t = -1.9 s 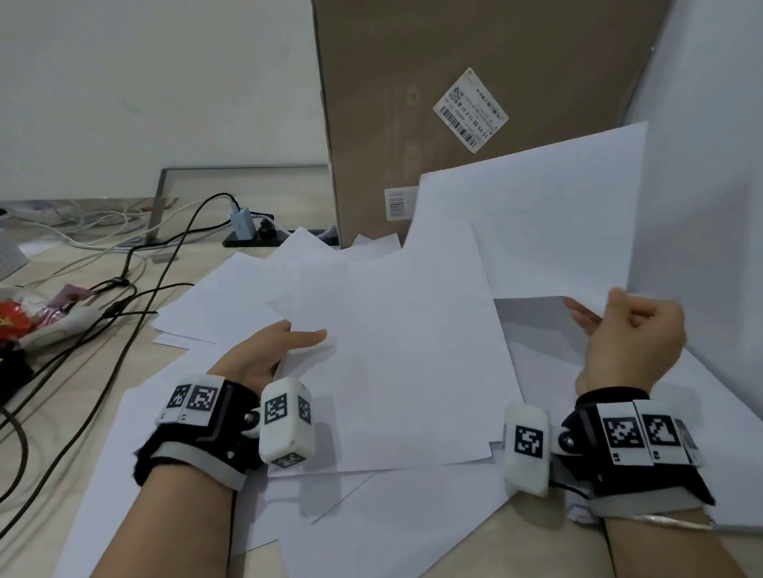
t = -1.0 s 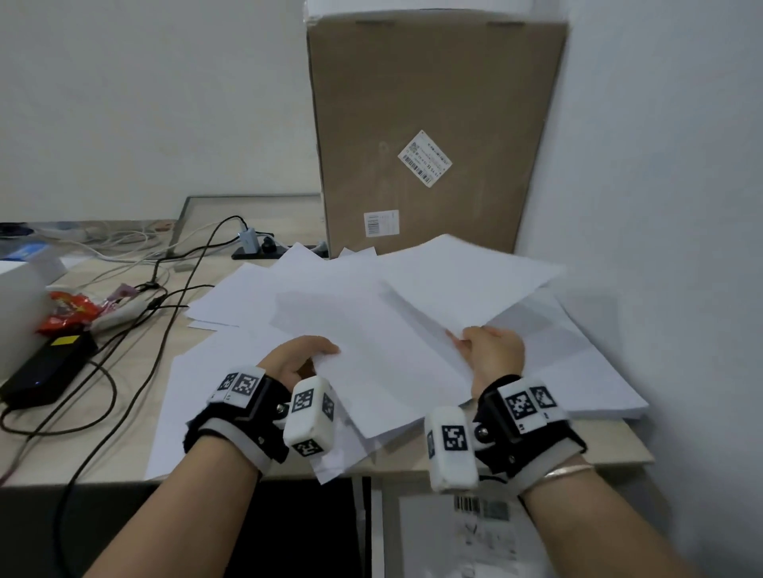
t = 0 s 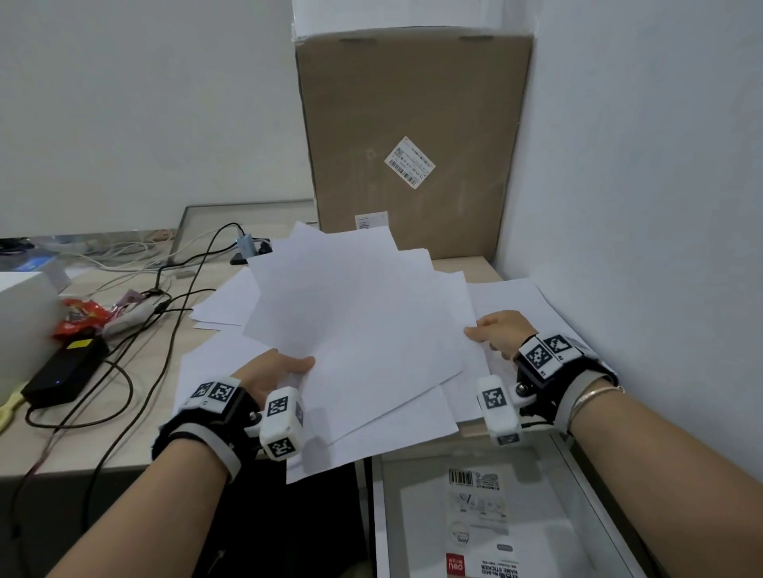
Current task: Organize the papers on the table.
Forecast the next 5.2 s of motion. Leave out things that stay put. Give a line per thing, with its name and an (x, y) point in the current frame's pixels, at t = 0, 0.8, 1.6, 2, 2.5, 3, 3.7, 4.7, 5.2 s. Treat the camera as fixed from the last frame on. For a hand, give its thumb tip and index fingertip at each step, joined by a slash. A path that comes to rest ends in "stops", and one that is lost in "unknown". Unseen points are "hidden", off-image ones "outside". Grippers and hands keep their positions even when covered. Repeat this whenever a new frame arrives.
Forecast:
bunch of white paper sheets: (355, 328) (362, 331) (373, 324) (377, 276) (425, 269) (400, 244) (395, 270) (393, 287) (350, 312)
left hand: (313, 369)/(312, 369) (329, 376)/(318, 386) (356, 355)/(352, 363) (375, 329)/(388, 340) (301, 304)/(301, 304) (304, 266)/(303, 260) (320, 267)/(312, 266) (332, 294)/(327, 287) (287, 316)/(287, 331)
right hand: (463, 330)/(474, 336) (546, 297)/(544, 298) (424, 361)/(431, 384) (426, 314)/(420, 325) (482, 314)/(485, 316) (482, 270)/(475, 259) (465, 261)/(465, 252) (512, 251)/(500, 242) (531, 295)/(511, 288)

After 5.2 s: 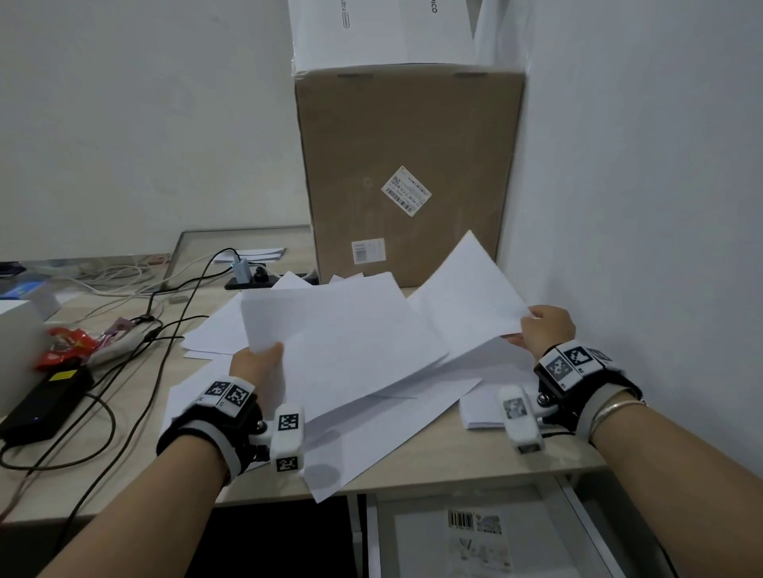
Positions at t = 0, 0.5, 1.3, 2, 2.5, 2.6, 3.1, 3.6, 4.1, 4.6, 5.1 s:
bunch of white paper sheets: (346, 343) (321, 371) (373, 354) (371, 316) (363, 343) (365, 342) (509, 311) (501, 355) (508, 341) stops
left hand: (281, 347)/(280, 363) (250, 391)/(240, 395) (299, 353)/(294, 381) (295, 334)/(296, 320) (325, 383)/(318, 359) (319, 381)/(313, 365) (297, 370)/(301, 369) (284, 411)/(273, 412) (239, 386)/(227, 396) (278, 336)/(264, 345) (286, 346)/(275, 345)
right hand: (530, 327)/(510, 319) (544, 303)/(546, 307) (493, 366)/(479, 347) (452, 329)/(450, 310) (434, 349)/(432, 331) (447, 344)/(440, 336) (524, 359)/(514, 355) (511, 382)/(518, 411) (391, 379)/(404, 356) (376, 376)/(391, 352) (388, 357)/(392, 346)

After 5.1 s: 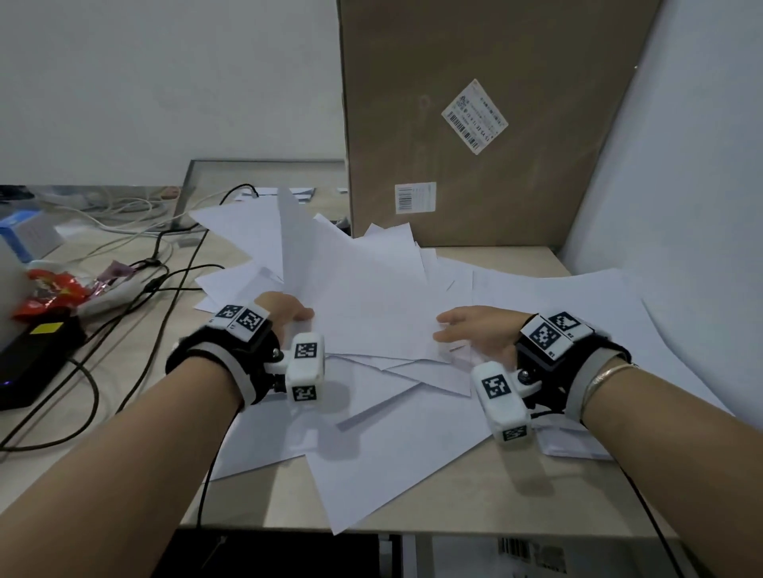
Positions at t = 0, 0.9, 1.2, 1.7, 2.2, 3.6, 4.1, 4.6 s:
bunch of white paper sheets: (352, 292) (370, 193) (378, 184) (385, 202) (392, 207) (398, 214) (412, 203) (395, 253)
left hand: (309, 314)/(296, 309) (287, 238)/(288, 230) (309, 226)/(307, 218) (320, 219)/(317, 210) (306, 203)/(303, 201) (288, 176)/(296, 207) (280, 157)/(295, 161) (350, 285)/(348, 277)
right hand: (436, 339)/(440, 323) (462, 209)/(447, 212) (448, 236)/(450, 221) (460, 241)/(451, 233) (445, 267)/(448, 250) (458, 270)/(459, 277) (467, 265)/(454, 264) (451, 272)/(450, 268)

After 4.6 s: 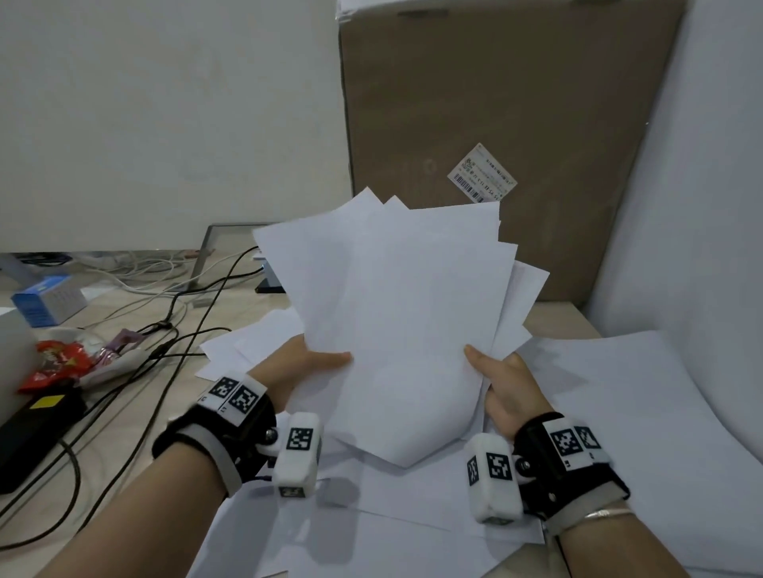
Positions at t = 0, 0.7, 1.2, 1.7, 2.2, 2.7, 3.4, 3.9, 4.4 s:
bunch of white paper sheets: (399, 322) (346, 319) (264, 299) (276, 324) (376, 324) (383, 342) (366, 359) (352, 351) (338, 295)
left hand: (352, 357)/(352, 345) (300, 353)/(304, 342) (259, 346)/(258, 346) (275, 362)/(268, 368) (288, 368)/(298, 359) (310, 368)/(322, 368) (321, 367)/(333, 371) (317, 381)/(330, 370) (345, 353)/(359, 344)
right hand: (462, 342)/(462, 334) (449, 360)/(434, 359) (488, 351)/(482, 341) (521, 324)/(522, 319) (473, 355)/(463, 340) (461, 367)/(449, 353) (438, 374)/(428, 369) (427, 364)/(428, 387) (405, 357)/(394, 349)

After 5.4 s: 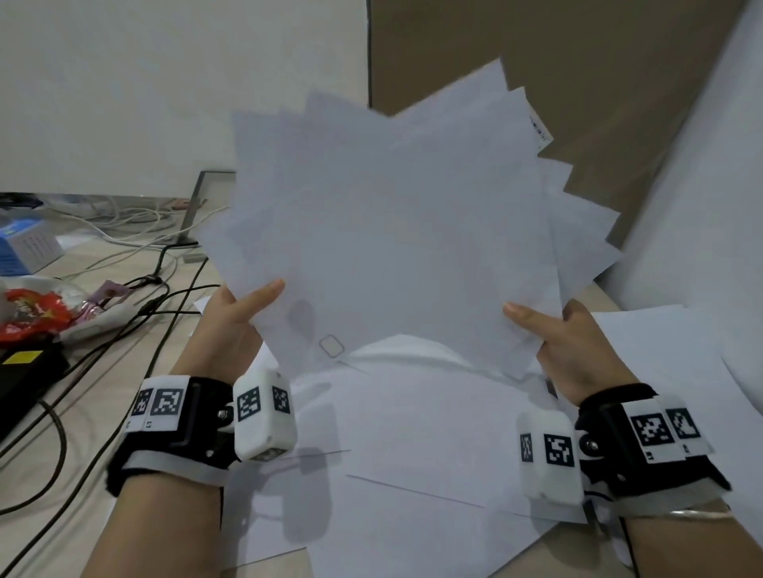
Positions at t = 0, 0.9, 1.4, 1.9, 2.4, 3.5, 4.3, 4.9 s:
bunch of white paper sheets: (399, 232) (397, 276) (389, 278) (380, 297) (377, 291) (756, 465) (729, 466) (729, 466)
bunch of white paper sheets: hidden hidden hidden hidden hidden (390, 351) (390, 351) (367, 351)
left hand: (278, 282)/(291, 262) (271, 264)/(269, 240) (281, 273)/(286, 262) (285, 289)/(283, 263) (290, 293)/(291, 283) (372, 447)/(390, 447) (227, 445)/(219, 434) (262, 418)/(242, 411)
right hand: (505, 299)/(511, 292) (515, 299)/(505, 275) (491, 299)/(485, 283) (460, 320)/(464, 285) (467, 317)/(455, 308) (759, 522)/(756, 533) (493, 417)/(503, 405) (450, 460)/(472, 407)

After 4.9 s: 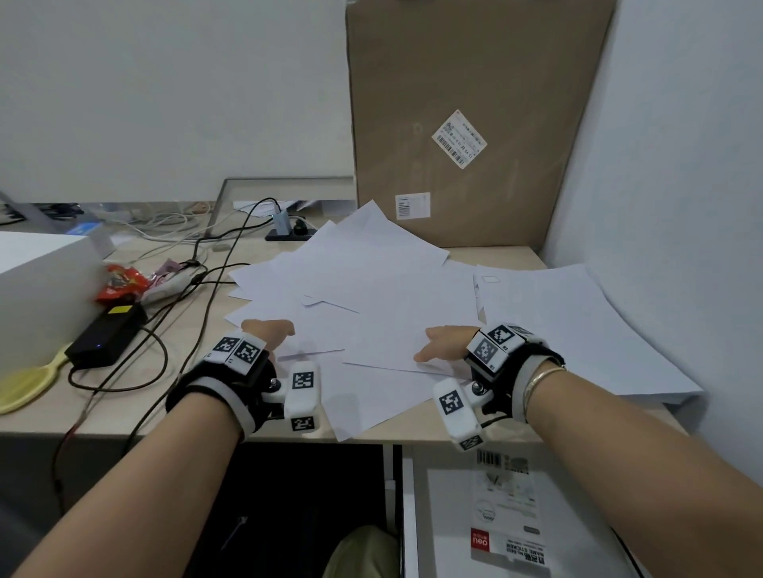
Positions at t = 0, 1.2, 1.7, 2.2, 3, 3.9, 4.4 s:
bunch of white paper sheets: (358, 292) (350, 293) (345, 296) (353, 283) (353, 278) (341, 270) (350, 198)
left hand: (290, 337)/(274, 338) (327, 329)/(329, 336) (284, 352)/(287, 350) (276, 306)/(278, 308) (312, 288)/(306, 298) (263, 290)/(267, 285) (271, 247)/(276, 238)
right hand: (415, 356)/(432, 330) (384, 347)/(383, 333) (428, 334)/(432, 342) (439, 327)/(438, 318) (430, 316)/(424, 323) (432, 257)/(448, 242) (450, 216)/(454, 218)

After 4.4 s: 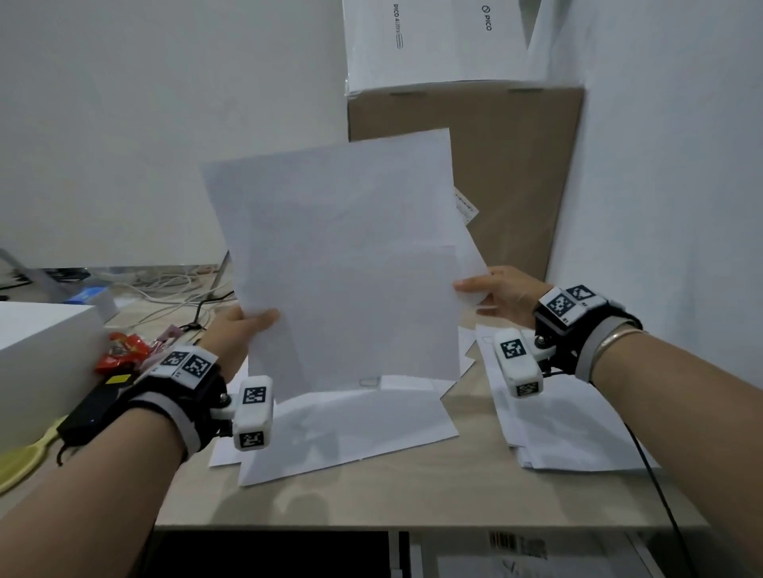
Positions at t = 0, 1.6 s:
bunch of white paper sheets: (352, 268) (362, 320)
left hand: (275, 316)/(280, 308) (308, 353)/(302, 348)
right hand: (448, 286)/(452, 286) (417, 330)/(422, 331)

